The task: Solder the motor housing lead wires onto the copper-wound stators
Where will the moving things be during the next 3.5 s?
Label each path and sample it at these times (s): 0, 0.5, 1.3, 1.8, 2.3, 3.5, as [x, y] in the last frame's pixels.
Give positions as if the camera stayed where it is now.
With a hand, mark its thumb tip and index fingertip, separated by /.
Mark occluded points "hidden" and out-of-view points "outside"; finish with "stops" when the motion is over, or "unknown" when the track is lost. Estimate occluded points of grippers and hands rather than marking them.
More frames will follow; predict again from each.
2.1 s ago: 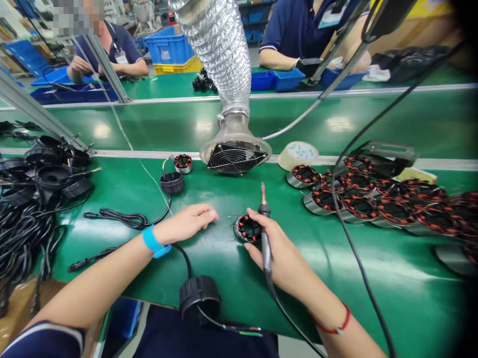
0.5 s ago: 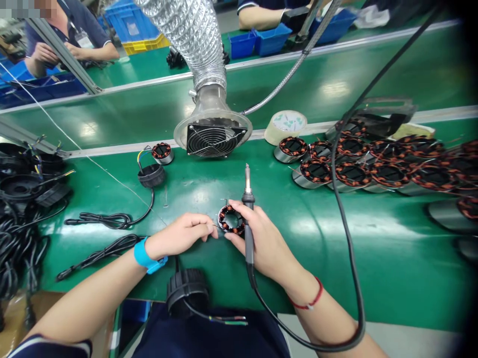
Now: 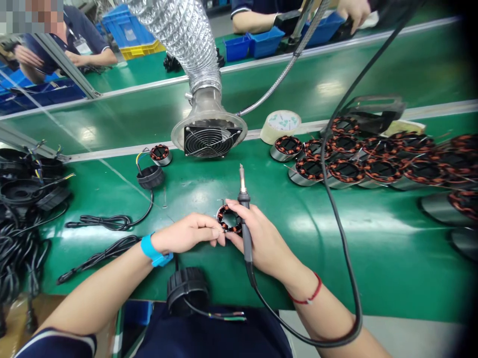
soldering iron: [246, 225] [272, 222] [262, 239] [260, 232] [266, 233] [297, 244]
black motor housing with cord and lead wires: [187, 290] [194, 285] [205, 261] [202, 264] [203, 264] [203, 242]
thin silver solder wire: [138, 199] [154, 180] [154, 198] [154, 197] [151, 192] [167, 193]
left hand: [221, 233]/[223, 245] [214, 337]/[206, 328] [219, 257]/[222, 267] [217, 221]/[211, 227] [230, 232]/[227, 244] [219, 204]/[215, 207]
right hand: [230, 230]/[225, 203] [252, 225]/[254, 194] [227, 236]/[230, 207] [229, 233]/[240, 205] [235, 236]/[246, 212] [268, 231]/[266, 219]

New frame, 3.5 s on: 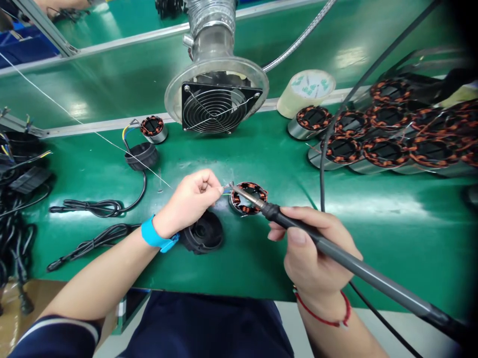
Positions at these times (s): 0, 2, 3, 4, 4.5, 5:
soldering iron: [325, 246] [318, 247] [267, 198] [266, 199] [267, 203] [269, 199]
thin silver solder wire: [158, 177] [157, 174] [155, 173] [162, 164] stops
right hand: [284, 226]/[283, 212] [279, 229]/[276, 213] [239, 199]/[247, 168] [236, 196]/[247, 165] [238, 206]/[241, 171] [244, 189]/[244, 161]

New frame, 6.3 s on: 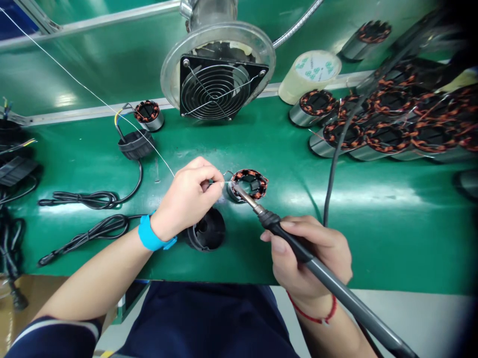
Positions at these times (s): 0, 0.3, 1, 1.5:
soldering iron: [312, 264] [312, 263] [316, 261] [291, 197]
right hand: [267, 236]/[280, 227] [265, 237]/[279, 225] [271, 231]/[283, 222] [251, 185]/[250, 160]

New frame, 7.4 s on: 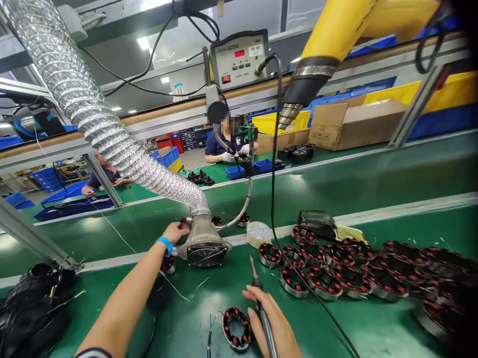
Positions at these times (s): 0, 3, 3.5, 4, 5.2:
soldering iron: [264, 316] [336, 347] hidden hidden [242, 347]
thin silver solder wire: [176, 288] [176, 288] [176, 288] [151, 270] [165, 298]
copper-wound stator: hidden [163, 242] [365, 335] hidden hidden
right hand: [254, 308]/[248, 290] [312, 313]/[313, 295] unknown

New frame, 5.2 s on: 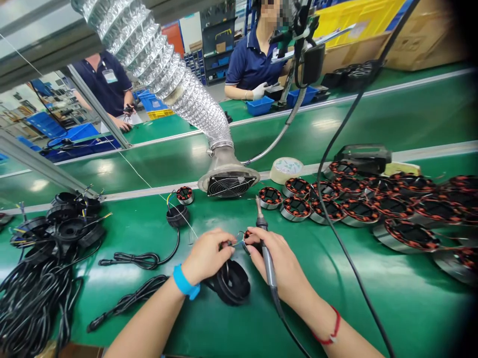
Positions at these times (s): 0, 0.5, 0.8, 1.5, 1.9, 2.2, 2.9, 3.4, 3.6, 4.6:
soldering iron: [267, 254] [270, 250] [270, 252] [274, 249] [267, 244] [284, 257] [304, 298] [301, 297] [300, 298] [275, 256]
black motor housing with cord and lead wires: [232, 282] [235, 288] [234, 289] [235, 289] [228, 273] stops
thin silver solder wire: [185, 221] [191, 224] [191, 226] [195, 219] [190, 218] [191, 222] stops
left hand: [231, 250]/[237, 246] [237, 254]/[242, 250] [239, 247]/[240, 242] [243, 250]/[248, 253] [235, 240]/[239, 245] [235, 243]/[242, 247] [239, 240]/[245, 245] stops
right hand: [251, 247]/[247, 231] [254, 245]/[250, 229] [255, 247]/[250, 230] [257, 249]/[256, 229] [251, 239]/[246, 225] [262, 242]/[257, 224] [279, 280]/[282, 274] [277, 279]/[280, 273] [276, 279]/[278, 272] [256, 246]/[250, 227]

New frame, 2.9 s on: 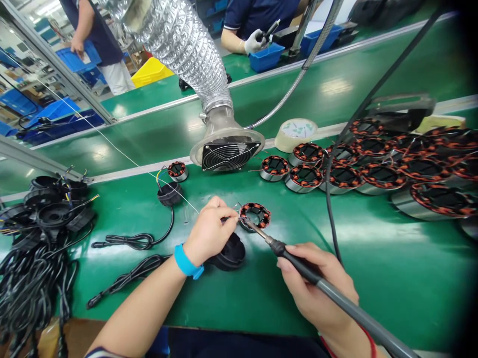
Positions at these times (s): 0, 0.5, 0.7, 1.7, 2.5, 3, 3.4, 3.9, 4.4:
soldering iron: [310, 275] [307, 274] [306, 277] [277, 232] [274, 224] [268, 228] [265, 228] [310, 256] [312, 280]
right hand: [280, 256]/[285, 251] [278, 255]/[282, 250] [277, 256]/[281, 249] [255, 222]/[249, 201] [257, 218]/[253, 199] [252, 220]/[245, 203] [250, 220]/[242, 206] [270, 230]/[264, 207] [279, 262]/[278, 250]

